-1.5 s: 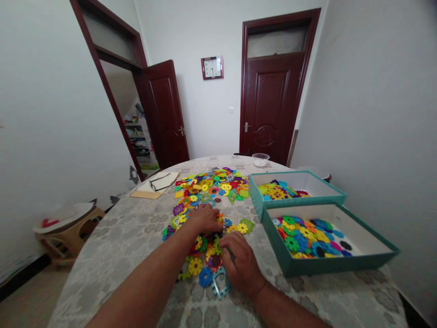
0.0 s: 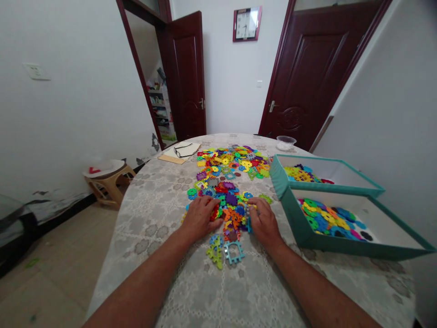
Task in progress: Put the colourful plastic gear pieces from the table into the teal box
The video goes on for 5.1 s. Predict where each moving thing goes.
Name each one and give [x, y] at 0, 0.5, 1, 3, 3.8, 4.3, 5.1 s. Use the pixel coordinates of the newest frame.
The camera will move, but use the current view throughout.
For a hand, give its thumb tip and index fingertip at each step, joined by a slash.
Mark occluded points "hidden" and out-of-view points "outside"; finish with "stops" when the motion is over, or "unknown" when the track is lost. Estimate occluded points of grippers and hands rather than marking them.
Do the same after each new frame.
red square frame piece: hidden hidden hidden [264, 189] [281, 177] [290, 170] [300, 168]
small stack of yellow and green gears: hidden hidden [195, 197] [226, 224] [225, 217] [225, 221] [225, 222]
left hand: [222, 221]/[221, 202] [209, 204]/[211, 200] [200, 195]/[199, 193] [229, 218]/[229, 217] [223, 215]/[223, 210] [225, 216]/[225, 213] [227, 214]/[227, 215]
right hand: [253, 207]/[247, 204] [253, 207]/[247, 204] [251, 213]/[245, 203] [271, 194]/[274, 190] [279, 184]/[278, 176] [294, 170]/[289, 168] [300, 178]/[300, 174]

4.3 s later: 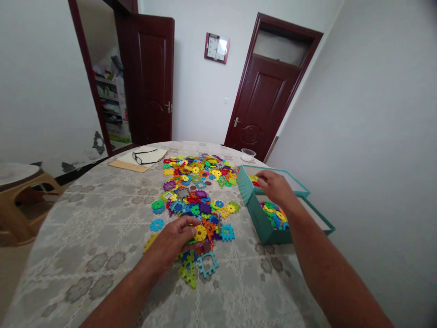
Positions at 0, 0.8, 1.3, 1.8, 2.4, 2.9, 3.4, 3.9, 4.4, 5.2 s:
small stack of yellow and green gears: [199, 234] [199, 234] [200, 234] [199, 235] [199, 237] [237, 210] [269, 210] stops
dark yellow square piece: [151, 241] [151, 241] [151, 241] [151, 241] [151, 241] [157, 242] [163, 243] [174, 234] [183, 227] hidden
heap of colourful gear pieces: [196, 217] [196, 217] [196, 217] [196, 217] [196, 217] [196, 217] [196, 217] [196, 217] [199, 222] [197, 228]
left hand: [203, 227]/[201, 225] [205, 226]/[202, 227] [205, 225]/[202, 227] [203, 225]/[202, 227] [202, 233]/[204, 221] [185, 221]/[191, 214] [168, 258]/[173, 220] [182, 253]/[182, 226] [192, 232]/[185, 212] [202, 228]/[191, 213]
right hand: [259, 179]/[255, 178] [261, 186]/[261, 183] [268, 185]/[266, 180] [273, 177]/[270, 174] [201, 251]/[192, 232] [238, 220]/[235, 215] [277, 202]/[274, 191] [221, 235]/[219, 218] [214, 235]/[209, 221] [205, 238]/[201, 230]

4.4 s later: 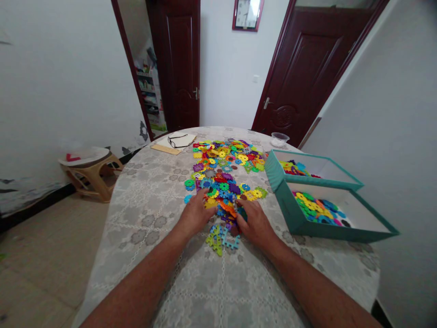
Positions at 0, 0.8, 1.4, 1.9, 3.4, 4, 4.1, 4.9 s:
orange toothed piece: hidden hidden hidden hidden [218, 213] [266, 147] [277, 136] hidden
orange toothed frame piece: hidden hidden hidden hidden [203, 189] [207, 192] [206, 192] [216, 195]
dark yellow square piece: [210, 203] hidden hidden hidden [204, 215] [202, 216] [202, 217] [202, 226]
grey square frame piece: hidden hidden hidden [216, 202] [202, 196] [203, 204] [205, 205] [209, 210]
left hand: [218, 208]/[211, 191] [228, 206]/[217, 191] [234, 213]/[231, 198] [225, 207]/[226, 199] [212, 201]/[208, 189] [209, 197]/[207, 192] [209, 198]/[207, 192] [214, 199]/[215, 198]
right hand: [239, 214]/[234, 201] [230, 215]/[226, 207] [230, 218]/[224, 208] [231, 222]/[224, 203] [221, 219]/[211, 215] [271, 145]/[269, 145] [281, 137]/[283, 131] [214, 199]/[215, 201]

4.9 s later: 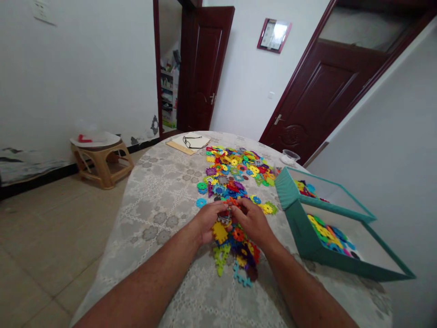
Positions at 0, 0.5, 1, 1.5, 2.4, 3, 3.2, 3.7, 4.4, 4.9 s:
orange toothed frame piece: [233, 203] [237, 200] [302, 176] hidden hidden hidden hidden hidden hidden hidden
dark yellow square piece: [220, 232] [219, 231] [217, 226] [214, 222] [235, 216] [259, 212] [298, 189] [307, 187] hidden hidden
grey square frame piece: [225, 217] [225, 210] [221, 208] [217, 204] hidden hidden hidden hidden hidden hidden
heap of colourful gear pieces: [234, 219] [234, 219] [234, 219] [234, 219] [234, 219] [234, 219] [234, 219] [234, 219] [231, 206] [235, 205]
left hand: [231, 207]/[232, 206] [227, 201]/[231, 202] [224, 199]/[226, 199] [217, 196]/[220, 197] [236, 201]/[236, 209] [237, 201]/[234, 205] [228, 192]/[231, 201] [214, 182]/[219, 191] [217, 201]/[215, 195] [237, 242]/[232, 203]
right hand: [231, 206]/[231, 208] [239, 204]/[238, 206] [309, 176]/[308, 171] [220, 243]/[214, 227] [243, 213]/[240, 216] [263, 212]/[258, 211] [301, 189]/[297, 187] [291, 207]/[290, 193] [226, 244]/[230, 218] [247, 209]/[249, 197]

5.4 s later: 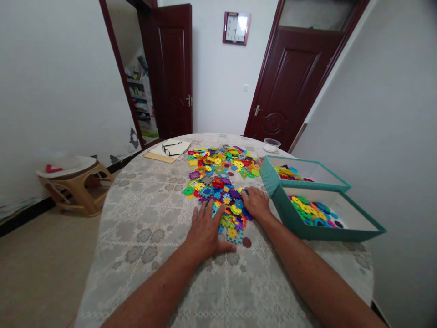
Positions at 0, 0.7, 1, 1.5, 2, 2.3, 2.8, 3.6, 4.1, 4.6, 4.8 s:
lime green toothed piece: hidden hidden hidden hidden hidden hidden hidden [232, 217] [233, 210] [245, 192] [261, 184]
blue round gear: hidden hidden hidden [230, 202] [230, 199] [231, 202] [229, 205] [216, 197] [204, 195] [203, 203] [207, 207]
left hand: [234, 252]/[224, 206] [231, 233]/[225, 207] [227, 211]/[223, 203] [234, 215]/[230, 198] [234, 207]/[231, 191] [235, 205]/[234, 194] [238, 208]/[233, 198] [225, 196]/[219, 194] [215, 192]/[208, 189] [216, 202]/[209, 200] [218, 204]/[212, 201]
right hand: [243, 193]/[244, 191] [238, 201]/[237, 198] [240, 201]/[236, 197] [238, 200]/[237, 196] [242, 193]/[235, 196] [246, 192]/[236, 197] [247, 190]/[239, 197] [243, 193]/[237, 197] [230, 217]/[231, 213] [251, 188]/[250, 189] [263, 184]/[264, 180]

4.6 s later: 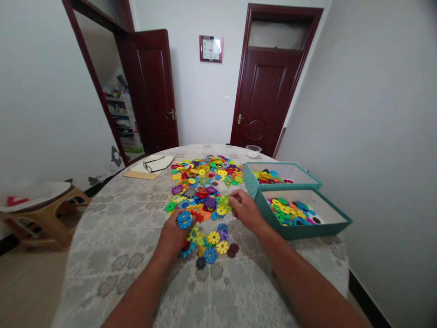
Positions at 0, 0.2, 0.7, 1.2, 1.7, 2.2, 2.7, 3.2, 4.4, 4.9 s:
lime green toothed piece: [224, 202] [238, 193] [257, 179] hidden hidden hidden hidden hidden hidden hidden
orange square plate piece: [198, 211] [200, 218] [202, 221] [201, 223] [204, 222] [210, 219] [206, 219] [212, 222] [261, 179] [261, 179]
blue round gear: [184, 220] [189, 223] [193, 224] [195, 225] [197, 225] [196, 226] stops
left hand: [197, 216]/[191, 215] [199, 218]/[194, 215] [202, 222]/[198, 217] [205, 223]/[201, 219] [206, 224]/[203, 217] [206, 224]/[204, 219] [205, 226]/[204, 221] [206, 232]/[205, 226] stops
right hand: [230, 198]/[230, 199] [241, 192]/[243, 188] unknown

